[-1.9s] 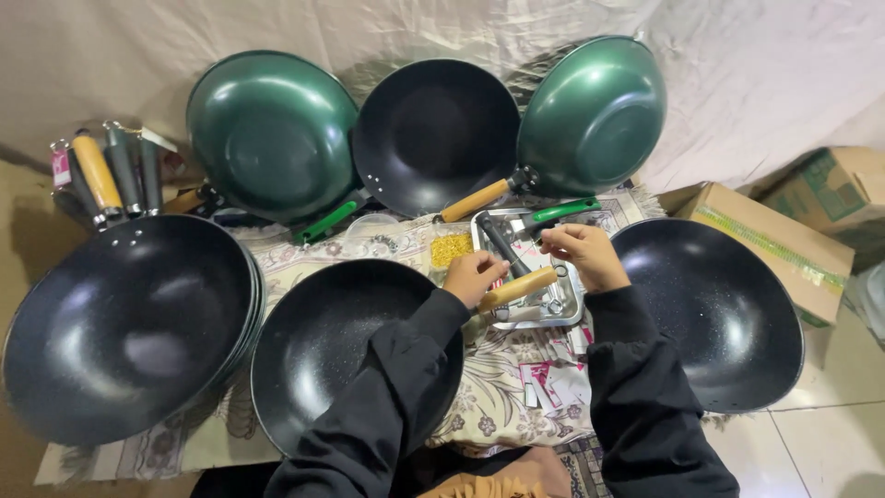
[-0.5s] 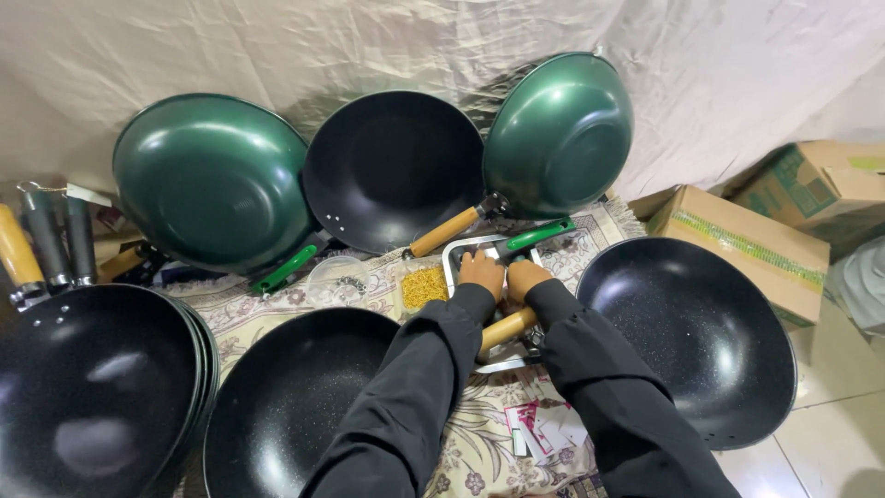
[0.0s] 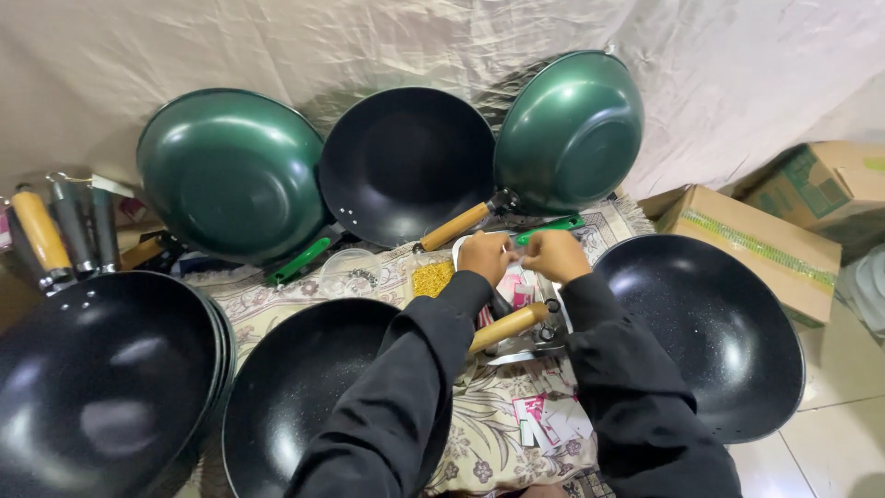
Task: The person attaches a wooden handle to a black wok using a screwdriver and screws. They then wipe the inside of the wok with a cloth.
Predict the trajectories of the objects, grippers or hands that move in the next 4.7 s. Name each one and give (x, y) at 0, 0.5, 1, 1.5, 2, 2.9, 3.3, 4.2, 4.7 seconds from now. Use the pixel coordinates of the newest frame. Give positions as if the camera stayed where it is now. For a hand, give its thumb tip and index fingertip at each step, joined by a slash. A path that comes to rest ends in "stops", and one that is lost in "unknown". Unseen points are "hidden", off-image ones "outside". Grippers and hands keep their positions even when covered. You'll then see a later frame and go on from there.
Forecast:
small white and pink paper tag: (516, 256) (446, 292) (359, 376) (342, 413) (350, 415) (354, 429) (355, 431) (362, 440) (362, 443)
thin metal tag chain: hidden hidden (403, 381) hidden hidden hidden hidden (347, 435) (351, 437)
left hand: (512, 258)/(506, 254) (447, 314)/(435, 285) (349, 392)/(349, 378) (345, 427)/(332, 397) (356, 445)/(340, 416) (362, 457)/(349, 432) (363, 459)/(352, 437) (356, 447)/(346, 418) (354, 447)/(333, 436)
right hand: (527, 262)/(533, 259) (462, 293)/(471, 290) (404, 363)/(416, 363) (356, 414)/(347, 408) (371, 410)/(364, 408) (367, 422)/(361, 423) (367, 429)/(357, 430) (363, 444)/(352, 446) (366, 445)/(354, 450)

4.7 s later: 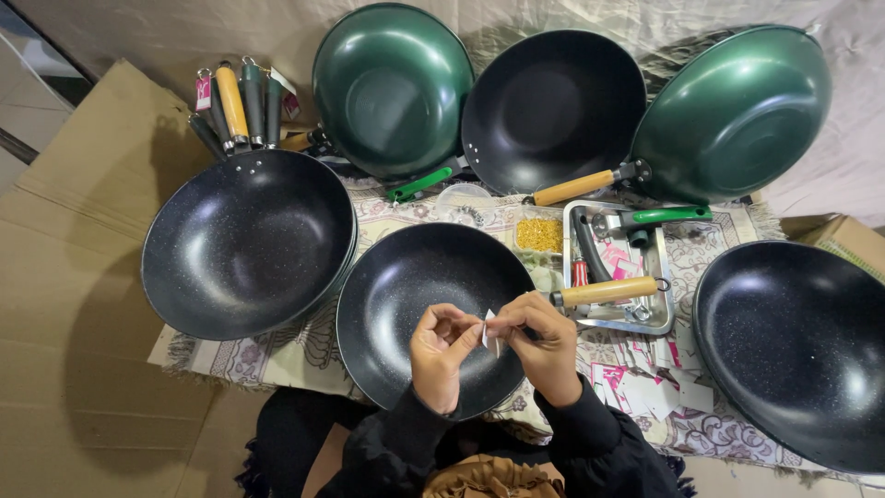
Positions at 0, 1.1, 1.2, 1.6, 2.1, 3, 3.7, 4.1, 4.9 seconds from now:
black wok with wooden handle: (436, 322) (436, 322) (436, 322) (436, 322) (436, 322) (436, 322) (444, 312) (435, 313) (416, 377)
small white and pink paper tag: (491, 331) (452, 314) (454, 315) (479, 341) (482, 353) (512, 332) (590, 322) (622, 324) (599, 315)
thin metal tag chain: (483, 322) (473, 316) (473, 317) (479, 328) (481, 332) (518, 312) (596, 304) hidden hidden
left hand: (478, 333)/(462, 319) (433, 306)/(423, 315) (439, 306)/(427, 313) (464, 317)/(456, 318) (465, 315)/(456, 316) (511, 308)/(502, 312) (570, 285)/(568, 270) (561, 299)/(540, 285) (540, 320)/(512, 309)
right hand: (496, 332)/(491, 329) (496, 324)/(496, 318) (495, 324)/(496, 321) (487, 332)/(490, 326) (489, 341)/(491, 334) (522, 319)/(523, 307) (596, 306)/(599, 301) (622, 305)/(625, 301) (602, 299)/(606, 297)

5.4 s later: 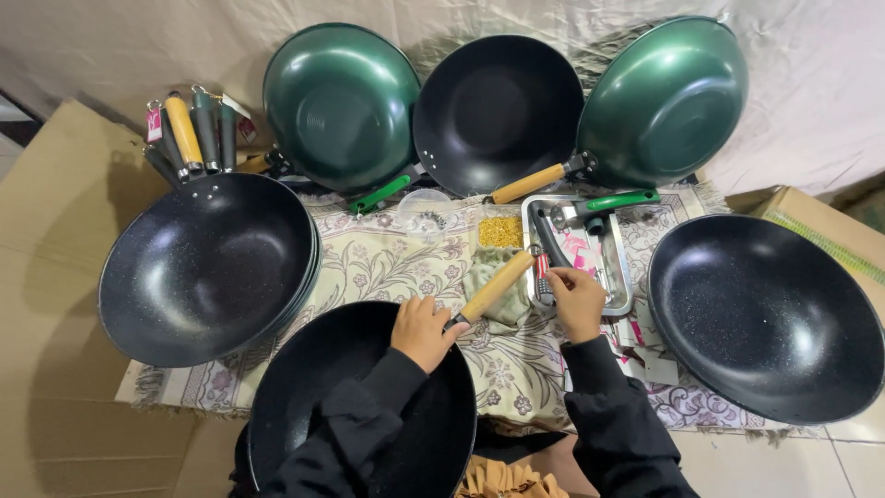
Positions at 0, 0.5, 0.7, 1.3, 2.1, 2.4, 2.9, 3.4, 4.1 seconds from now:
small white and pink paper tag: (550, 302) (539, 296) (533, 293) hidden hidden hidden hidden hidden hidden
left hand: (469, 327)/(443, 323) (464, 321)/(443, 307) (491, 301)/(477, 276) (510, 280)/(520, 247) (530, 256)/(530, 250) (530, 253)/(528, 253) (524, 244)/(519, 243) stops
right hand: (548, 276)/(550, 275) (521, 268)/(522, 265) (524, 259)/(528, 257) (525, 255)/(525, 252) (527, 254)/(526, 248) (527, 256)/(527, 249) (531, 258)/(535, 252) (533, 265)/(536, 249) (531, 257)/(531, 248)

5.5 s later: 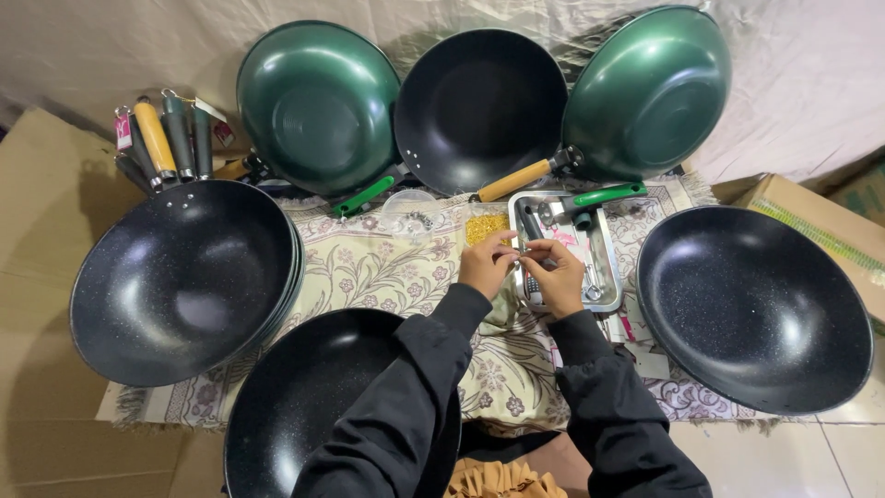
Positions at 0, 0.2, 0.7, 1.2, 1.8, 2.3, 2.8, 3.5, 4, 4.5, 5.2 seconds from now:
left hand: (515, 258)/(517, 235) (516, 258)/(520, 236) (517, 255)/(527, 243) (516, 255)/(529, 244) (515, 262)/(512, 243) (517, 261)/(518, 246) (516, 264)/(518, 253) (516, 261)/(512, 252) (517, 258)/(518, 259) stops

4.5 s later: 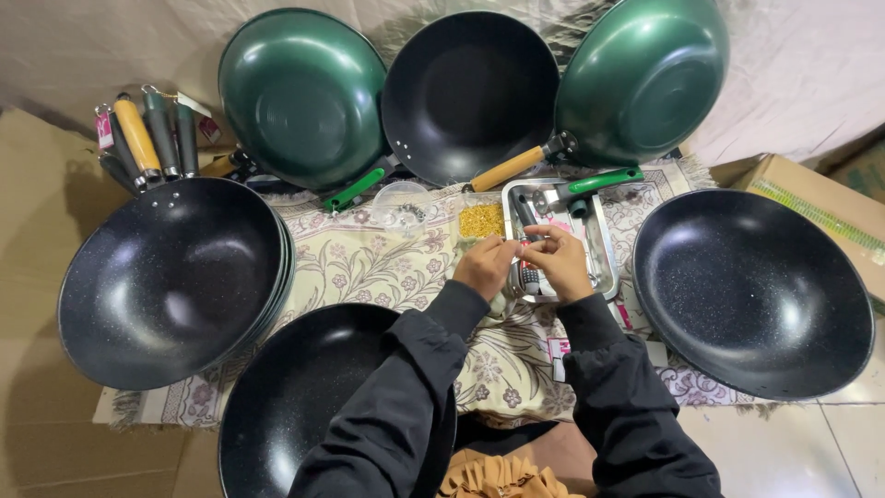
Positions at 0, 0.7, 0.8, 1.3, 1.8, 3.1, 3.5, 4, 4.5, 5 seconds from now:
pale green wiping cloth: (495, 306) (495, 306) (495, 306) (495, 306) (495, 306) (495, 306) (456, 295) (455, 293) (371, 297) (431, 230)
left hand: (510, 243)/(512, 252) (516, 244)/(517, 253) (517, 243)/(518, 252) (519, 253)/(508, 243) (511, 253)/(497, 234) (478, 308)/(462, 281) (459, 320)/(441, 301) (457, 299)/(442, 283) (446, 304)/(442, 291) (449, 301)/(440, 288)
right hand: (519, 251)/(527, 230) (513, 250)/(523, 230) (512, 250)/(523, 231) (520, 252)/(530, 227) (521, 252)/(529, 227) (534, 239)/(548, 214) (478, 305)/(478, 297) (473, 312)/(467, 285) (429, 304)/(427, 279) (468, 238)/(475, 217)

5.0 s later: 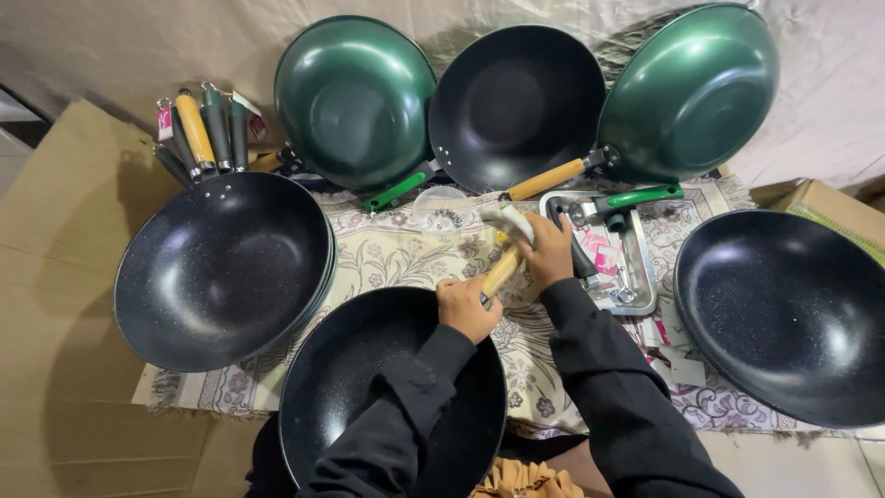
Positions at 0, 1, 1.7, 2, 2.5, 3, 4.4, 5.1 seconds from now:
black wok with wooden handle: (391, 398) (392, 398) (393, 398) (393, 399) (420, 380) (453, 349) stops
pale green wiping cloth: (507, 224) (512, 227) (486, 269) (481, 275) (506, 267) (526, 243) (445, 275) (411, 322)
left hand: (496, 300)/(488, 286) (495, 301)/(492, 289) (493, 306)/(487, 299) (498, 308)/(483, 304) (458, 286)/(443, 266) (399, 272)/(393, 258) (403, 263)/(389, 261) (405, 261)/(391, 262)
right hand: (516, 240)/(525, 220) (518, 231)/(527, 225) (480, 263)/(497, 263) (475, 269)/(496, 271) (506, 254)/(523, 256) (539, 230)/(555, 237) (460, 324)/(452, 261) (383, 386)/(389, 333)

